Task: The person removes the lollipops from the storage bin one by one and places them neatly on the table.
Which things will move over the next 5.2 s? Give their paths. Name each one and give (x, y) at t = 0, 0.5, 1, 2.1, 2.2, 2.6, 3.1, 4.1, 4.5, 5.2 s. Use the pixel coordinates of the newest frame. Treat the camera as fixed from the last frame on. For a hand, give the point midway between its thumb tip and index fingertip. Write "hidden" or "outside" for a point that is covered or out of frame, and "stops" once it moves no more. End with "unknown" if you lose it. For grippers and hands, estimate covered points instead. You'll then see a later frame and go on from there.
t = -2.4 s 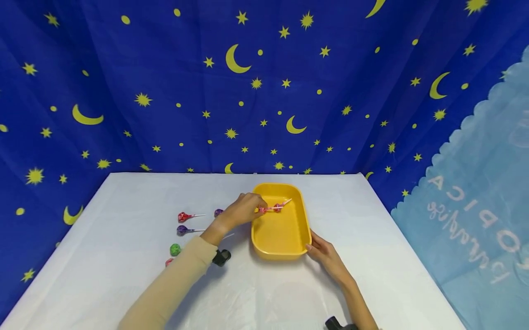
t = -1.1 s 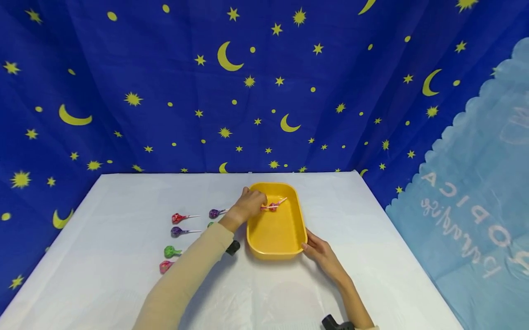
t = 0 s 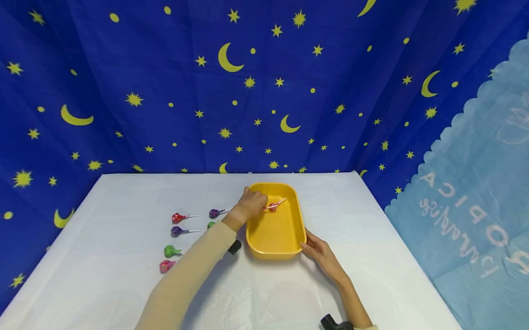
pink lollipop with white stick: (265, 209) (265, 210) (263, 212) (249, 218) (246, 218) (236, 223) (222, 232) (214, 249) (211, 253) (211, 259)
left hand: (260, 209) (261, 212) (262, 215) (252, 220) (250, 220) (239, 225) (224, 236) (212, 254) (209, 257) (207, 261)

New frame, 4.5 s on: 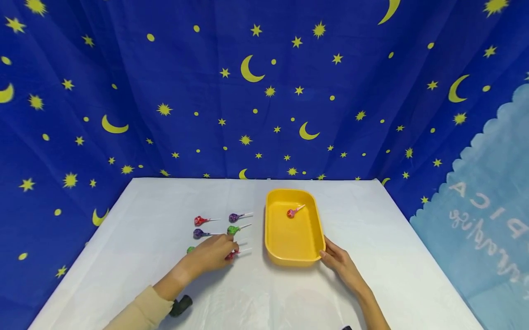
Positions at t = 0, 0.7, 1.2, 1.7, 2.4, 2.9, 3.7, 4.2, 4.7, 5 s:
left hand: (229, 258) (227, 262) (225, 263) (228, 262) (256, 238) (280, 227) (294, 214) (297, 211) (292, 212) (292, 212)

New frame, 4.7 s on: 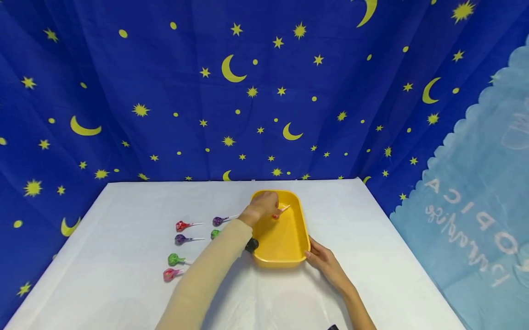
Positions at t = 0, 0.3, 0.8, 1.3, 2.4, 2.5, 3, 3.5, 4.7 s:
pink lollipop with white stick: (278, 214) (277, 214) (278, 213) (279, 213) (267, 211) (264, 210) (257, 216) (229, 232) (186, 288)
left hand: (277, 213) (276, 213) (276, 214) (275, 214) (263, 213) (262, 213) (254, 220) (225, 239) (181, 295)

